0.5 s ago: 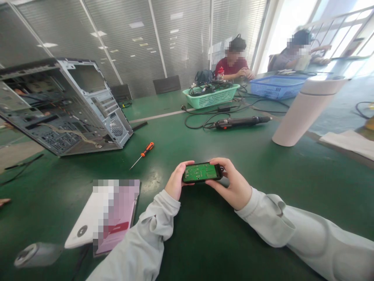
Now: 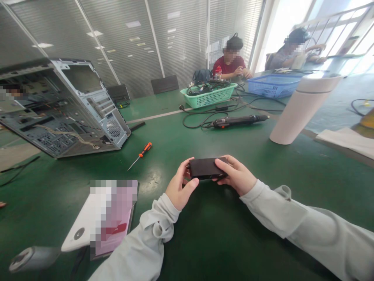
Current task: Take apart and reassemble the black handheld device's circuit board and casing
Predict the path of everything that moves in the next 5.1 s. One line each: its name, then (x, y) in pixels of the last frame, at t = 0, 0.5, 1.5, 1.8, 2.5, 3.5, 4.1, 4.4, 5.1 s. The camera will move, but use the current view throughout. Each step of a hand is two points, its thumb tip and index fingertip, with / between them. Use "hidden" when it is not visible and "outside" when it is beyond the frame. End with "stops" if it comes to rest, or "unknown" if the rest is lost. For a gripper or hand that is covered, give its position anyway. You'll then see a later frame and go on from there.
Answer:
black plastic device casing: (207, 168) (206, 175) (208, 171) (208, 171) (209, 173) (205, 183) (218, 161) (212, 161) (215, 167)
green circuit board: hidden hidden (207, 168) (207, 169) (204, 169) (196, 166) (192, 168) stops
left hand: (197, 177)/(193, 159) (183, 163)/(191, 181) (198, 176)/(196, 166) (197, 176)/(196, 168) (192, 169)/(193, 164) (181, 160)/(185, 162) (181, 159)/(180, 158) (187, 165)/(182, 159) (194, 172)/(187, 164)
right hand: (211, 161)/(216, 162) (213, 168)/(213, 186) (223, 174)/(215, 159) (222, 176)/(215, 161) (209, 177)/(208, 166) (211, 184)/(207, 169) (222, 153)/(212, 172) (220, 154)/(212, 179) (226, 176)/(221, 176)

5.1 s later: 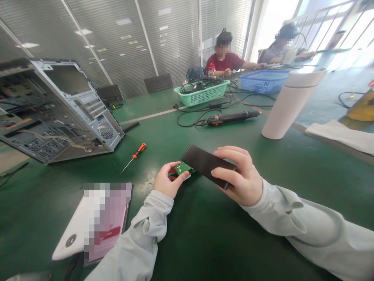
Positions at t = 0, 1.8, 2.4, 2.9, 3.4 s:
black plastic device casing: (207, 165) (364, 173) hidden hidden hidden
green circuit board: (184, 169) (188, 167) (187, 176) (192, 174) (191, 177)
left hand: (188, 172)/(181, 164) (185, 169)/(181, 168) (176, 163)/(182, 178) (171, 162)/(183, 181) (169, 162)/(180, 176)

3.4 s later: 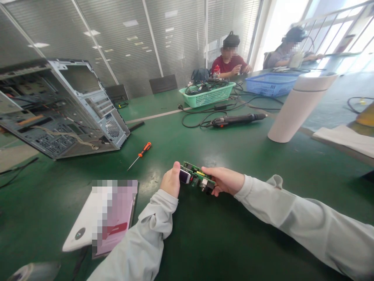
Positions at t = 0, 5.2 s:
right hand: (197, 167)/(198, 182) (199, 178)/(194, 166)

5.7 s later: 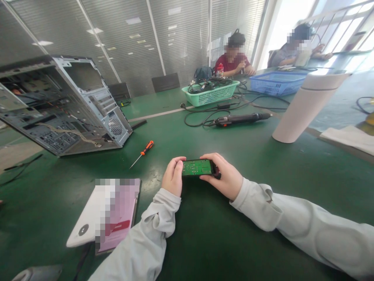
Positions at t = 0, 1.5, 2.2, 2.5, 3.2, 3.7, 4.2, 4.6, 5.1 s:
black plastic device casing: (200, 170) (207, 167) (202, 168) (201, 162) (205, 169) (209, 171) stops
green circuit board: (197, 167) hidden hidden (200, 160) (203, 165) stops
left hand: (179, 161)/(186, 160) (185, 160)/(193, 179) (182, 162)/(190, 162) (191, 166)/(190, 156) (194, 172)/(191, 164) (196, 172)/(194, 166) (197, 171)/(194, 164) (197, 169)/(194, 163) (195, 167)/(191, 163)
right hand: (202, 175)/(201, 160) (214, 159)/(216, 176) (209, 159)/(210, 160) (212, 165)/(208, 152) (217, 171)/(210, 155) (212, 173)/(208, 161) (211, 176)/(208, 164) (210, 177)/(208, 165) (212, 171)/(208, 166)

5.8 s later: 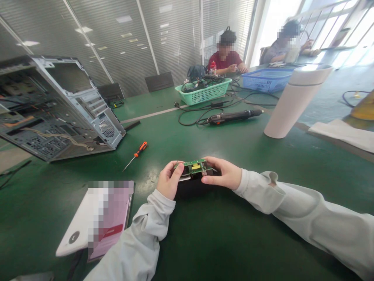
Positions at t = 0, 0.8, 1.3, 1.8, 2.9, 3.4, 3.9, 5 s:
black plastic device casing: (196, 180) (207, 163) (202, 158) (198, 160) hidden outside stops
green circuit board: (193, 168) (182, 161) (180, 163) (178, 163) (183, 161) (184, 161) (186, 165) (194, 174)
left hand: (185, 163)/(185, 166) (180, 163)/(174, 160) (183, 165)/(176, 160) (185, 167)/(178, 159) (185, 166)/(178, 160) (185, 166)/(177, 159) (180, 161)/(177, 161) (176, 162)/(184, 160)
right hand: (201, 181)/(197, 166) (207, 152)/(202, 171) (207, 152)/(196, 165) (203, 176)/(205, 159) unknown

